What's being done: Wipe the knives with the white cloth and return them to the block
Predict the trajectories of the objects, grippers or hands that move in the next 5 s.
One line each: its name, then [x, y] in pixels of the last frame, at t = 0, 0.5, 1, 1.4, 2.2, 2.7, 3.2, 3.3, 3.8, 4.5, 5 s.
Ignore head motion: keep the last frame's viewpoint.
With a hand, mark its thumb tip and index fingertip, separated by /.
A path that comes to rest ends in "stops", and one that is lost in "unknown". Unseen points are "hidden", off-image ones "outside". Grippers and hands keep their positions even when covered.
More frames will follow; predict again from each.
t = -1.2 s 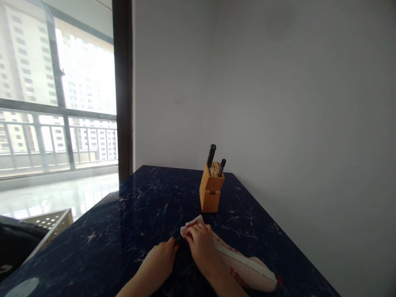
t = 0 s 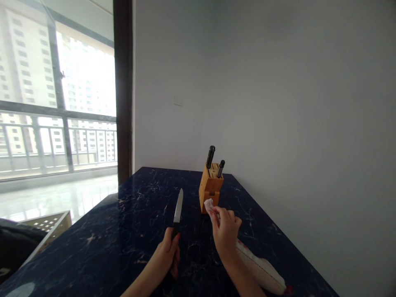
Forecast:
small black-handled knife: [176, 221] [186, 228] [187, 226] [176, 223] [182, 236] [187, 232] [187, 234] [187, 233] [188, 234] [184, 234] [182, 235]
white cloth with red print: [251, 261] [234, 257] [233, 258] [233, 258] [230, 258] [238, 259] [242, 265] [240, 261] [247, 267] [237, 263] [236, 262]
left hand: [179, 234]/[180, 235] [183, 242]/[186, 238] [182, 239]/[186, 237] [173, 231]/[177, 230] [180, 245]/[179, 244] [180, 245]/[178, 245] [182, 241]/[179, 245] stops
right hand: [214, 213]/[212, 211] [194, 228]/[188, 228] [196, 227]/[190, 228] [197, 226]/[194, 228] [191, 229]/[186, 230] [199, 224]/[194, 225] [202, 223]/[198, 223] [200, 223]/[196, 224] [208, 219]/[205, 219] [194, 228]/[189, 229] [193, 231]/[188, 234]

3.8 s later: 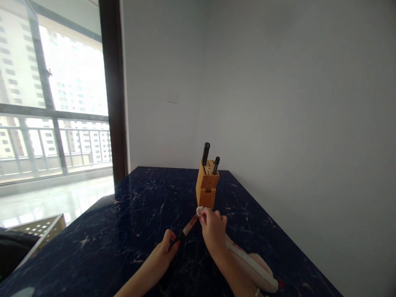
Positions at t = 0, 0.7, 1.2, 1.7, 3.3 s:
small black-handled knife: [185, 232] [181, 232] [179, 233] [178, 225] [158, 225]
white cloth with red print: [243, 261] [233, 257] [232, 257] [233, 258] [241, 243]
left hand: [178, 240]/[175, 244] [177, 239]/[174, 242] [177, 238]/[173, 242] [176, 231]/[171, 237] [152, 216]/[149, 231]
right hand: [205, 216]/[201, 216] [191, 226]/[186, 227] [189, 228]/[184, 231] [193, 228]/[186, 229] [214, 231]/[210, 237]

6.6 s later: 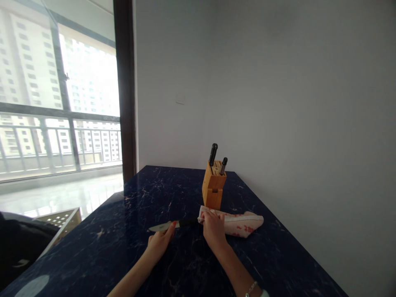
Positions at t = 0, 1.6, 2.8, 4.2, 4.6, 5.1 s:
small black-handled knife: hidden [177, 222] [174, 223] [174, 221] [169, 212] [208, 188]
white cloth with red print: [232, 224] [234, 223] [233, 224] [226, 224] [224, 225] [218, 225]
right hand: [207, 219]/[201, 219] [206, 217]/[202, 210] [202, 219]/[202, 217] [200, 222]/[196, 219] [185, 230]/[189, 216] [229, 181]/[223, 180]

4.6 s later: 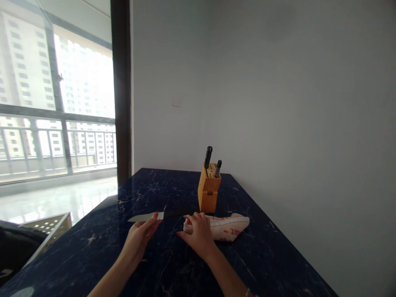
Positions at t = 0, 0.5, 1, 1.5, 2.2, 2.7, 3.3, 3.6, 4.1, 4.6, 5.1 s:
small black-handled knife: [163, 215] [197, 190] [221, 169] [213, 163] [211, 162] [216, 164] [221, 166] stops
left hand: [158, 217]/[159, 216] [172, 227]/[177, 220] [173, 227]/[175, 223] stops
right hand: [179, 233]/[184, 219] [222, 183]/[216, 182] [240, 167]/[237, 166] [226, 157]/[224, 158] [226, 154]/[224, 156] [234, 154]/[232, 157] [233, 153]/[231, 156] [233, 152]/[232, 155] [227, 158]/[227, 157] [227, 161]/[225, 158] [227, 162]/[225, 158]

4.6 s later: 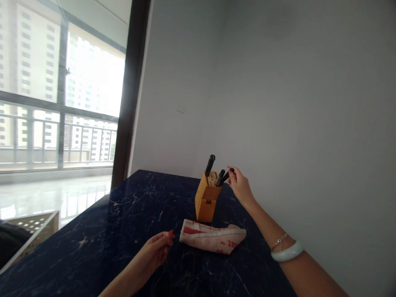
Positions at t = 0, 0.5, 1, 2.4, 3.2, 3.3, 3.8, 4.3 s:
right hand: [230, 171]/[228, 167] [230, 172]/[227, 168] [230, 172]/[226, 168] [229, 172]/[225, 171] [227, 168]/[224, 164] [227, 167]/[224, 162] [220, 174]/[220, 172] [228, 158]/[227, 158]

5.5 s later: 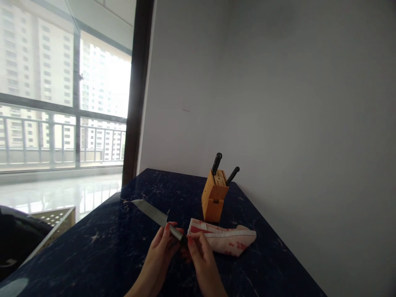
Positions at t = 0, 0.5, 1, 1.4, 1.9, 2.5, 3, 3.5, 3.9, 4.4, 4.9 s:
white cloth with red print: [222, 238] [222, 238] [235, 238] [221, 250] [223, 259] [229, 261] [251, 264] [229, 266] [229, 270] [253, 276] [230, 275]
large knife with steel and black handle: [167, 225] [180, 217] [185, 237] [192, 236] [192, 238] [197, 236] [189, 250] [190, 239] [192, 239] [188, 250] [190, 238]
left hand: [172, 226]/[176, 224] [174, 227]/[178, 222] [178, 240]/[180, 252] [180, 265]/[186, 254] [178, 263]/[185, 254] [184, 259]/[186, 257] [184, 258]/[186, 258] [180, 260]/[184, 254] [181, 261]/[186, 253] [182, 261]/[187, 258] [178, 257]/[185, 244]
right hand: [192, 239]/[188, 241] [201, 251]/[196, 242] [213, 231]/[215, 234] [194, 250]/[189, 246] [191, 255]/[185, 248] [198, 251]/[190, 242] [220, 233]/[216, 226] [194, 255]/[185, 249] [194, 254]/[186, 248] [216, 237]/[212, 231] [190, 253]/[183, 248]

